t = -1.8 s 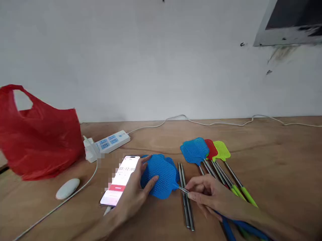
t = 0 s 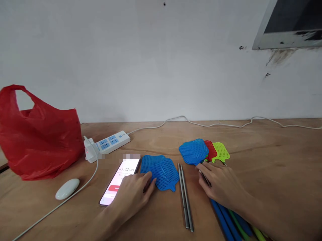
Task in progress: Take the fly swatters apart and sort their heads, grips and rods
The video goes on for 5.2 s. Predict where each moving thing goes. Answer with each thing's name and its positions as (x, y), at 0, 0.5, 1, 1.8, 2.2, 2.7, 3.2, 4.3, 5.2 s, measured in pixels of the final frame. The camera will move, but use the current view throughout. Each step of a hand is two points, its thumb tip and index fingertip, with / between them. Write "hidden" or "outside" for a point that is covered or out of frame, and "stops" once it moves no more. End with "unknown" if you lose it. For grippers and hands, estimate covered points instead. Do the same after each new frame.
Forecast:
blue mesh swatter head: (166, 175) (166, 175) (166, 175) (166, 175) (166, 175) (166, 175) (166, 175) (166, 175) (167, 186)
steel swatter rod: (187, 198) (190, 200) (203, 200) (201, 174) (194, 171) (193, 171) (192, 182) (204, 160) (201, 156)
blue swatter grip: hidden hidden (145, 204) (152, 214) (160, 198) (160, 195) (164, 199) (204, 191) (211, 194)
left hand: (154, 179)/(147, 189) (156, 182)/(146, 194) (153, 180)/(145, 191) (160, 202)/(147, 211) (165, 200)/(155, 205) (166, 198)/(155, 202) (169, 201)/(156, 205) (163, 192)/(165, 180) (165, 207)/(156, 193)
right hand: (202, 173)/(199, 175) (192, 195)/(191, 199) (197, 188)/(194, 190) (200, 164)/(203, 156) (204, 159)/(200, 166) (202, 161)/(197, 169) (191, 183)/(184, 185) (199, 173)/(197, 180) (199, 167)/(195, 168)

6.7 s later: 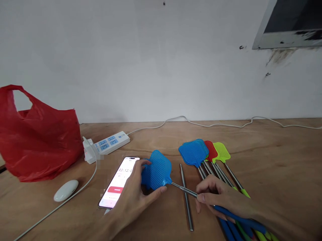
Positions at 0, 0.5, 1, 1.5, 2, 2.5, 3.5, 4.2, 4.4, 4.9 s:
blue mesh swatter head: (156, 171) (153, 169) (155, 171) (159, 161) (184, 148) (187, 153) (182, 154) stops
steel swatter rod: (191, 193) (189, 190) (191, 193) (194, 186) (199, 169) (197, 178) (194, 179) stops
steel swatter rod: (186, 197) (186, 197) (186, 197) (186, 197) (186, 197) (186, 197) (186, 197) (186, 197) (193, 202) (197, 201)
blue swatter grip: (238, 219) (235, 221) (236, 223) (238, 220) (221, 215) (217, 223) stops
blue swatter grip: (137, 182) (137, 182) (137, 182) (137, 182) (137, 182) (137, 182) hidden (157, 211) (161, 206) (163, 208)
left hand: (161, 185)/(150, 164) (151, 169)/(145, 151) (153, 174)/(147, 155) (148, 167)/(140, 148) (160, 189)/(161, 168) (164, 193)/(165, 169) (158, 191)/(153, 205) (155, 217)/(153, 220) (160, 210)/(161, 209) (168, 211)/(160, 217)
right hand: (193, 195)/(199, 215) (191, 193)/(191, 209) (190, 195)/(191, 213) (192, 190)/(195, 202) (196, 175)/(195, 178) (198, 183)/(195, 185) (196, 184)/(193, 189) (191, 197)/(181, 192) (191, 195)/(190, 200) (194, 193)/(189, 188)

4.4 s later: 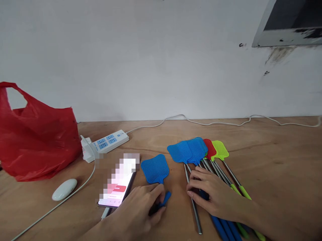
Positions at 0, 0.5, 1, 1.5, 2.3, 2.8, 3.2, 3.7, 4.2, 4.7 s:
blue mesh swatter head: (155, 169) (155, 169) (155, 169) (155, 169) (155, 169) (155, 169) (155, 169) (157, 169) (161, 173) (164, 178)
steel swatter rod: (193, 199) (197, 198) (199, 198) (199, 180) (199, 168) (198, 174) (204, 164) (217, 170) (204, 149) (198, 155)
blue swatter grip: (161, 204) (163, 206) (164, 203) (164, 202) (170, 198) (171, 195) (186, 200) (202, 191) (205, 187) (210, 199)
left hand: (160, 207)/(161, 206) (168, 209)/(160, 214) (169, 206)/(158, 213) (168, 206)/(157, 212) (174, 200)/(165, 208) (174, 197)/(169, 198) (171, 191)/(168, 197) (167, 183)/(166, 173) (162, 189)/(163, 176) (167, 196)/(161, 180)
right hand: (190, 192)/(189, 197) (193, 190)/(188, 186) (195, 190)/(184, 181) (194, 176)/(202, 168) (203, 160)/(200, 163) (195, 176)/(193, 176) (199, 165)/(195, 170) (206, 179)/(201, 184) (199, 166)/(195, 173) (196, 172)/(197, 181)

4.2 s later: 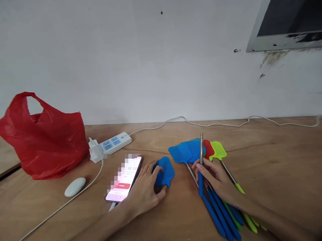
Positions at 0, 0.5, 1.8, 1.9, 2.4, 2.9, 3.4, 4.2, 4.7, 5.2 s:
blue mesh swatter head: (163, 171) (165, 177) (159, 167) (159, 167) (158, 167) (157, 166) (158, 164) (163, 162) (179, 150) (167, 154)
steel swatter rod: (201, 149) (195, 154) (186, 184) (186, 184) (186, 181) (185, 182) (185, 185) (186, 184) (187, 177) (181, 177)
blue swatter grip: (201, 181) (205, 193) (229, 210) (229, 211) (227, 207) (228, 209) (223, 216) (222, 218) (199, 215) (198, 211)
left hand: (163, 186)/(164, 174) (168, 192)/(162, 179) (162, 177)/(158, 161) (162, 175)/(157, 161) (163, 174)/(156, 160) (163, 174)/(155, 159) (162, 172)/(153, 155) (162, 172)/(156, 153) (165, 182)/(167, 167) (165, 184)/(168, 172)
right hand: (196, 165)/(193, 171) (194, 170)/(195, 179) (194, 193)/(191, 203) (192, 193)/(191, 204) (191, 188)/(190, 198) (191, 190)/(189, 201) (188, 188)/(184, 199) (186, 188)/(180, 177) (192, 185)/(184, 185) (192, 175)/(198, 189)

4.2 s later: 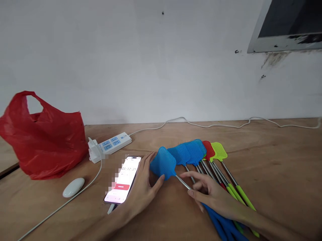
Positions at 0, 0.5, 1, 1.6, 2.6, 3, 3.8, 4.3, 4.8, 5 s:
blue mesh swatter head: (163, 163) (179, 151) (167, 155) stops
steel swatter rod: (187, 186) (188, 179) (180, 179) stops
blue swatter grip: (224, 222) (199, 217) (199, 214) stops
lime green mesh swatter head: (218, 151) (218, 151) (218, 151) (218, 151) (195, 134) (178, 146) (170, 177) stops
steel swatter rod: (229, 173) (229, 173) (229, 173) hidden (224, 158) (210, 172) (208, 183) stops
lime green swatter grip: (247, 199) (247, 199) (247, 199) hidden (265, 201) (243, 204) (234, 189) (237, 190) (236, 189) (233, 190)
left hand: (162, 174)/(157, 153) (165, 183)/(167, 168) (165, 185)/(168, 173) (165, 185)/(169, 174) (165, 186)/(169, 174) (157, 170)/(154, 155) (164, 172)/(161, 158) (163, 171)/(162, 160) (163, 170)/(162, 161) (164, 172)/(163, 164)
right hand: (186, 189)/(181, 178) (192, 187)/(185, 187) (193, 177)/(199, 190) (212, 169)/(209, 170) (214, 154)/(216, 147) (198, 163)/(202, 173) (195, 181)/(190, 183) (194, 181)/(193, 185) (195, 180)/(190, 181) (194, 181)/(192, 185)

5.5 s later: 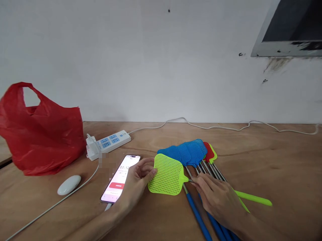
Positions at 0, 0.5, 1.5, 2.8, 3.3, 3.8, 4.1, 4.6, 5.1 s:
lime green mesh swatter head: (167, 175) (157, 176) (151, 168) stops
steel swatter rod: (210, 186) (209, 181) (211, 189) (191, 181) (192, 182) (203, 176) (199, 182) (205, 191) (223, 192)
lime green swatter grip: (253, 198) (247, 187) (221, 168) (165, 190) (165, 189) (156, 192) hidden hidden hidden
left hand: (157, 166)/(155, 159) (152, 163)/(158, 155) (152, 184)/(160, 171) (167, 190)/(164, 196) (166, 191)/(164, 195) (157, 187)/(155, 204) (142, 181)/(140, 184) (138, 181)/(142, 184) (159, 181)/(154, 191)
right hand: (200, 182)/(195, 185) (198, 180)/(192, 178) (215, 193)/(202, 194) (196, 181)/(198, 180) (195, 183)/(191, 181) (212, 167)/(209, 172) (205, 165)/(202, 173) (205, 163)/(204, 176) (203, 168)/(196, 177)

